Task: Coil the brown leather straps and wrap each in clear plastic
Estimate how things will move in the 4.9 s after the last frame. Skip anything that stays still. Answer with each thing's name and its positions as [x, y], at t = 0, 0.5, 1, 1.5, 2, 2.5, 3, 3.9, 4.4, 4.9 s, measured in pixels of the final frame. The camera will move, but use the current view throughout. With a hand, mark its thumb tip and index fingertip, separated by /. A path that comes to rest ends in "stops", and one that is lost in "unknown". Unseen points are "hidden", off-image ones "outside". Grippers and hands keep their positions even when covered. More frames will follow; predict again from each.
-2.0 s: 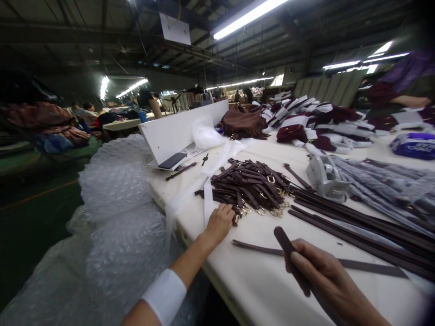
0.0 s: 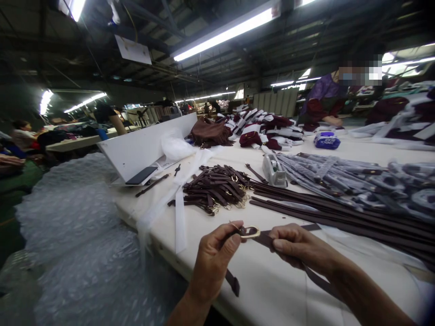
long brown leather strap: [319, 281] [248, 240] [318, 303] [386, 324] outside outside [379, 305] outside outside outside
short brown strap with gold buckle: [230, 278] [241, 305] [238, 286] [247, 282] [258, 276] [251, 304] [245, 248] [257, 227] [262, 234] [260, 237]
left hand: [241, 237]/[243, 226] [263, 249]/[260, 248] [265, 250]/[264, 248] [273, 256]/[271, 254] [277, 259]/[271, 249] [288, 260]/[282, 249] [275, 260]/[272, 243] [288, 255]/[290, 254] [293, 263]/[292, 256] [287, 269]/[300, 276]
right hand: [272, 242]/[277, 253] [252, 249]/[244, 237] [294, 219]/[285, 219] [284, 241]/[284, 245] [291, 240]/[287, 243] [294, 266]/[286, 267] [288, 249]/[282, 243] [299, 259]/[306, 283] [301, 273]/[318, 297] [275, 247]/[272, 244]

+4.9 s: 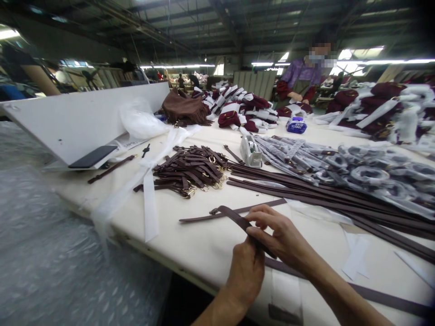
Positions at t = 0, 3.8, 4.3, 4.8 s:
long brown leather strap: [370, 294] [309, 242] [281, 235] [299, 249]
short brown strap with gold buckle: [236, 217] [252, 201] [246, 226] [236, 219]
right hand: [251, 226]/[247, 223] [255, 206]/[260, 210] [263, 225]/[264, 224] [251, 228]/[247, 224]

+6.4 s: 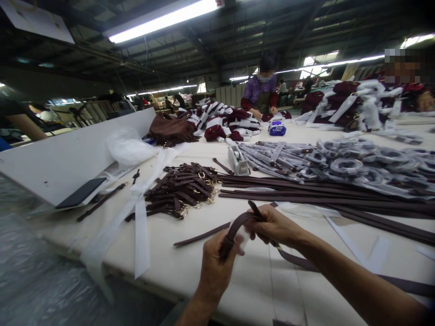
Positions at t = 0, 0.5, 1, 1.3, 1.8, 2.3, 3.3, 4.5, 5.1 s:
long brown leather strap: [302, 263] [306, 270] [304, 267] [323, 274] [340, 293] [331, 286] [338, 285] hidden [357, 281]
short brown strap with gold buckle: [238, 223] [237, 208] [236, 222] [256, 204] [262, 245] [272, 261] [268, 271] [246, 273] [238, 279]
translucent plastic sleeve: [241, 238] [238, 244] [230, 283] [209, 311] [201, 325] outside outside [228, 288] [176, 312]
left hand: [241, 239]/[243, 241] [244, 244]/[237, 257] [238, 246]/[240, 259] [230, 261]/[226, 274] [225, 276]/[221, 291] [228, 283]/[224, 296] [230, 288]/[225, 298] [240, 297]/[233, 277] [253, 286]/[240, 283]
right hand: [243, 228]/[249, 237] [248, 218]/[244, 220] [251, 225]/[247, 230] [276, 215]/[270, 222] [286, 232]/[287, 254] [295, 241]/[279, 256] [293, 266]/[301, 283] [256, 264]/[267, 279] [245, 271]/[249, 272]

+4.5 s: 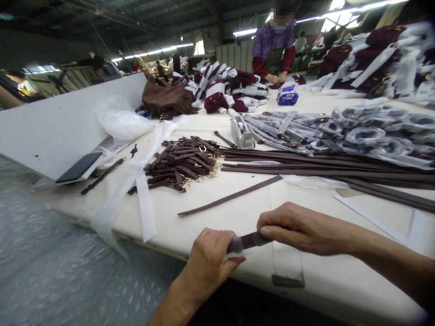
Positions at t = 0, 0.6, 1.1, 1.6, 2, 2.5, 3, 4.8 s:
long brown leather strap: hidden [377, 249] [395, 253] [373, 237] [384, 241] [357, 218] [364, 220] [117, 195]
short brown strap with gold buckle: [250, 240] [241, 245] [241, 238] [244, 241] [244, 241] [231, 243] [238, 250] hidden
translucent plastic sleeve: [231, 252] [181, 273] [177, 275] [178, 272] [178, 274] [164, 271] [169, 275] outside
left hand: [242, 259]/[236, 243] [256, 251]/[242, 248] [240, 241]/[232, 244] [246, 244]/[241, 224] [261, 264]/[242, 213] [247, 252]/[229, 253] [260, 259]/[247, 260] [124, 214]/[124, 208]
right hand: [262, 232]/[273, 246] [250, 238]/[252, 239] [251, 239]/[248, 232] [254, 250]/[252, 230] [259, 239]/[268, 242] [257, 242]/[259, 246] [254, 247]/[259, 249] [96, 135]/[141, 146]

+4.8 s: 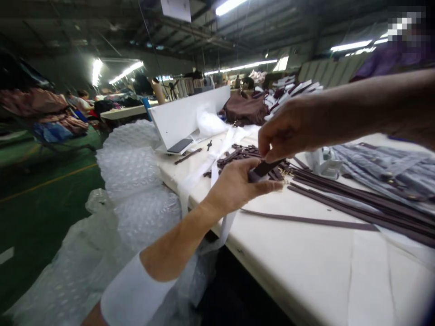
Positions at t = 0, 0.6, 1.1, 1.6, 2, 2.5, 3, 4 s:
long brown leather strap: [262, 169] [209, 51] hidden hidden hidden [231, 176] [208, 182] [274, 179]
translucent plastic sleeve: [223, 235] [201, 135] hidden hidden hidden [231, 176] [208, 182] [276, 179]

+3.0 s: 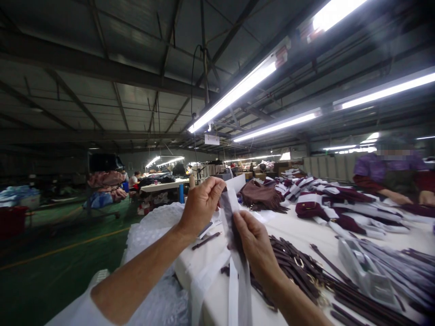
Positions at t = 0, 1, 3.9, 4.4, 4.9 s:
long brown leather strap: [243, 285] [275, 290] [274, 305] [275, 292] [305, 313]
translucent plastic sleeve: [243, 285] [276, 290] [274, 305] [276, 295] outside
left hand: [227, 187]/[228, 190] [220, 146]/[224, 166] [252, 232]/[275, 249] [258, 228]/[270, 244] outside
right hand: [236, 213]/[232, 225] [262, 231]/[251, 212] [270, 304]/[252, 323] unknown

